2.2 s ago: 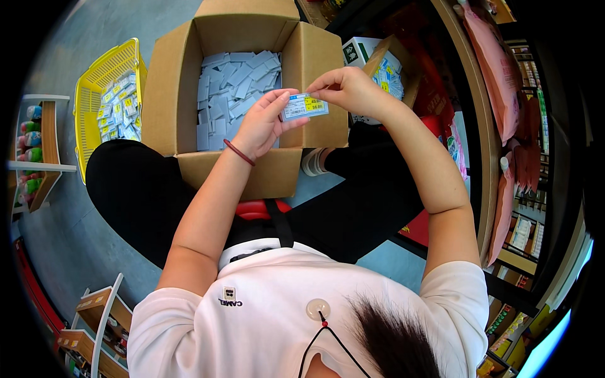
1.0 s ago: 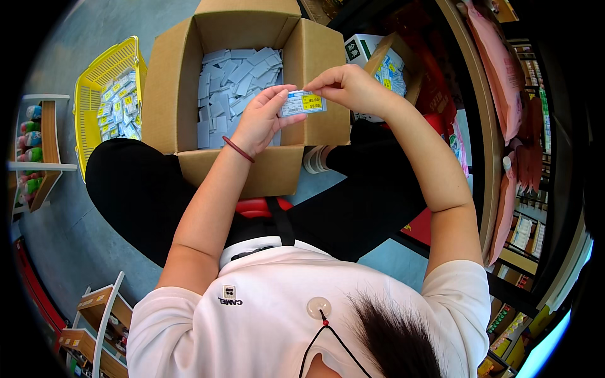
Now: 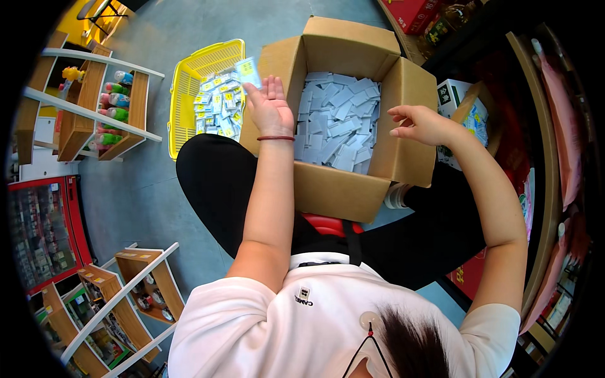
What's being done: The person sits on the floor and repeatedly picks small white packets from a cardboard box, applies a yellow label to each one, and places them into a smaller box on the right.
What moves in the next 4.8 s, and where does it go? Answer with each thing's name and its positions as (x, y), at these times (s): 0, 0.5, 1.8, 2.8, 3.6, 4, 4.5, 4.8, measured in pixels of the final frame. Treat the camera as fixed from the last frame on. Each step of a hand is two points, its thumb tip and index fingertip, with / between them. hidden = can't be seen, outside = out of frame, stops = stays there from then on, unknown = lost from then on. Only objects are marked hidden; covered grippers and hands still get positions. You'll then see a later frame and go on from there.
white plastic label holder: hidden hidden hidden (388, 115) (385, 133) (394, 162) (390, 160) (390, 158)
left hand: (252, 86)/(265, 81) (328, 102)/(329, 100) (340, 108)/(331, 98) (377, 119)/(377, 113) (378, 134)/(383, 134) (388, 165)/(386, 167) (383, 163)/(382, 165) (382, 162)/(382, 164)
right hand: (396, 133)/(391, 112) (404, 139)/(400, 118) (448, 188)/(435, 153) (405, 108)/(399, 112) (402, 134)/(397, 130) (480, 107)/(482, 104) (463, 137)/(478, 133) (467, 135)/(475, 133)

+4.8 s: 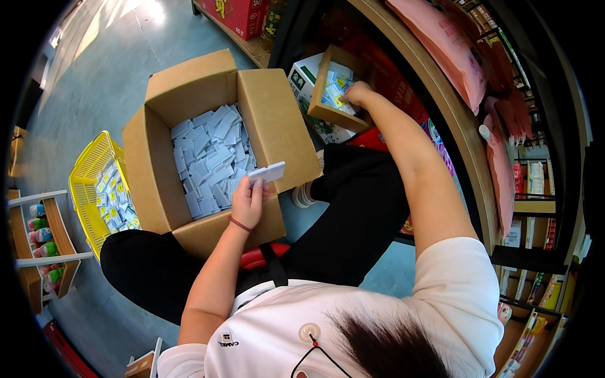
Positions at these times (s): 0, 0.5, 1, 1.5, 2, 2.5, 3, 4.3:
white plastic label holder: (266, 174) (263, 173) (254, 163) (247, 152) (247, 154) (251, 155) (254, 159) (252, 165)
yellow and blue price label: hidden hidden (323, 45) (248, 124) (248, 128) (253, 136) (252, 152) (252, 163)
left hand: (260, 182)/(262, 183) (258, 180)/(260, 182) (249, 169)/(254, 168) (238, 159)/(246, 158) (238, 159)/(245, 159) (241, 160)/(249, 159) (243, 162)/(252, 152) (230, 156)/(248, 157)
right hand: (340, 102)/(348, 95) (345, 96)/(349, 94) (332, 51)/(329, 49) (270, 117)/(262, 112) (269, 119)/(260, 115) (268, 125)/(260, 122) (268, 140)/(256, 139) (262, 150)/(253, 150)

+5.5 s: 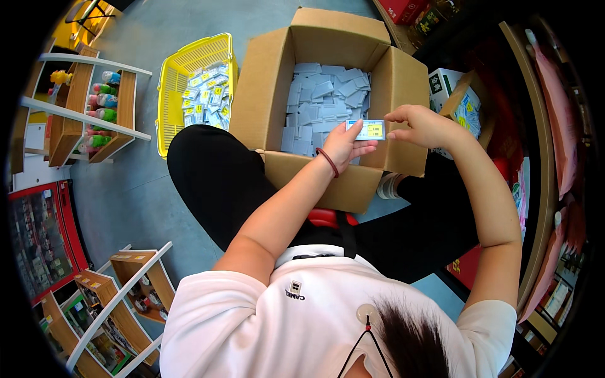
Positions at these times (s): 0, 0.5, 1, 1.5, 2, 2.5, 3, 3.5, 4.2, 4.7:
white plastic label holder: hidden hidden hidden hidden hidden hidden (362, 103) (385, 110) (388, 148) (386, 150)
left hand: (360, 120)/(365, 125) (242, 84)/(254, 83) (340, 110)/(339, 110) (322, 89)/(316, 87) (326, 108)/(325, 98) (338, 123)/(334, 113) (363, 89)/(365, 97) (376, 87)/(382, 90) (379, 147)/(379, 148) (376, 150)/(375, 152)
right hand: (395, 133)/(389, 118) (390, 128)/(386, 108) (402, 123)/(399, 103) (421, 137)/(416, 107) (441, 149)/(436, 120) (442, 150)/(437, 117) (425, 130)/(423, 106) (404, 108)/(398, 99) (478, 104)/(481, 98) (453, 124)/(464, 126)

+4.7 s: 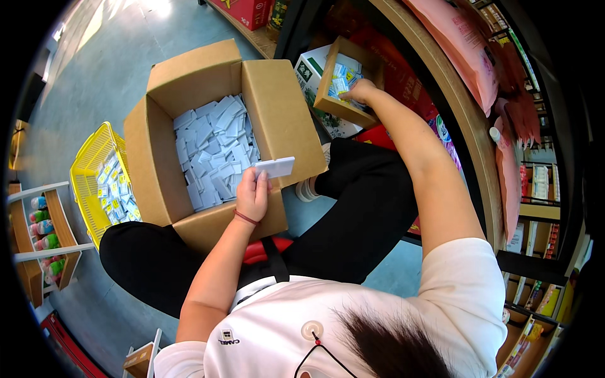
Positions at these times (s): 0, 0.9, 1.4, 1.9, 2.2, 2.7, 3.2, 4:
white plastic label holder: (274, 168) (268, 157) (250, 146) (250, 144) (252, 145) (258, 148) (258, 153) (256, 154)
yellow and blue price label: hidden (345, 55) (255, 124) (252, 119) (254, 124) (256, 143) (257, 150) (254, 153)
left hand: (264, 174)/(265, 176) (257, 160)/(262, 163) (236, 150)/(247, 149) (236, 149)/(246, 146) (238, 149)/(248, 146) (243, 153)/(254, 143) (235, 147)/(256, 145) (233, 148)/(253, 148)
right hand: (341, 99)/(354, 94) (351, 59)/(348, 61) (273, 116)/(271, 112) (271, 111)/(269, 107) (271, 116)/(270, 112) (269, 129)/(267, 127) (269, 138)/(265, 135) (268, 144)/(260, 140)

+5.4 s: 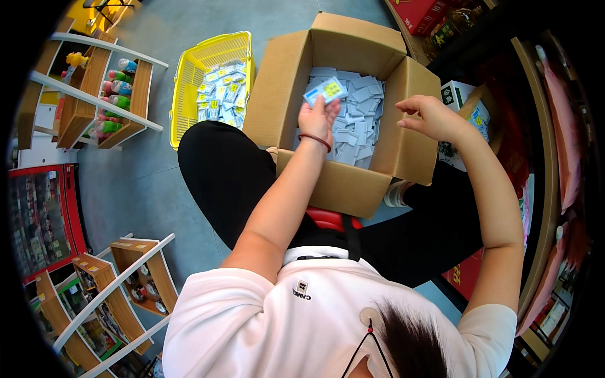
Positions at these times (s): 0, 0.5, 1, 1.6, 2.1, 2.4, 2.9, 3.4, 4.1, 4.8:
white plastic label holder: hidden hidden hidden hidden hidden (389, 110) (405, 116) (393, 138) stops
left hand: (320, 95)/(321, 94) (334, 100)/(336, 100) (322, 98)/(319, 96) (340, 138)/(339, 127) (351, 115)/(349, 112) (376, 100)/(379, 94) (373, 104)/(387, 101) (383, 136)/(385, 142) stops
right hand: (404, 123)/(400, 107) (407, 131)/(405, 113) (425, 146)/(421, 114) (445, 153)/(443, 121) (444, 149)/(443, 121) (431, 134)/(431, 108) (416, 125)/(412, 121) (419, 130)/(419, 125) (462, 139)/(463, 135) (472, 134)/(474, 138)

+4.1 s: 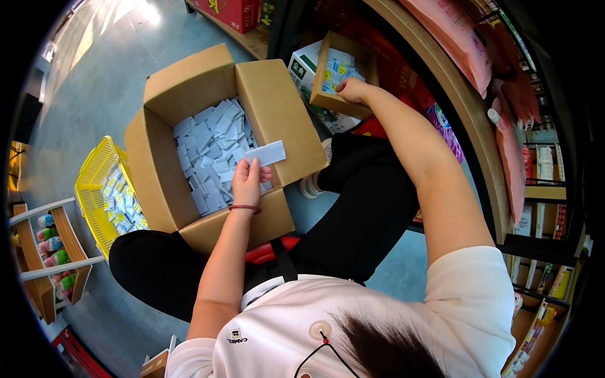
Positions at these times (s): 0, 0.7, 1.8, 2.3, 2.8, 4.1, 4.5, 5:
white plastic label holder: (265, 154) (265, 153) (246, 139) (248, 139) (247, 139) (257, 147) stops
yellow and blue price label: hidden (340, 89) (247, 115) (248, 115) (250, 118) (256, 145) stops
left hand: (255, 159)/(260, 163) (255, 157)/(260, 160) (233, 147)/(243, 148) (235, 147)/(243, 148) (235, 147)/(244, 148) (233, 144)/(249, 143) stops
right hand: (336, 97)/(337, 92) (343, 85)/(348, 87) (269, 105)/(264, 102) (268, 102)/(262, 100) (266, 106)/(264, 103) (268, 132)/(262, 131) (267, 133)/(260, 130) (266, 134)/(256, 132)

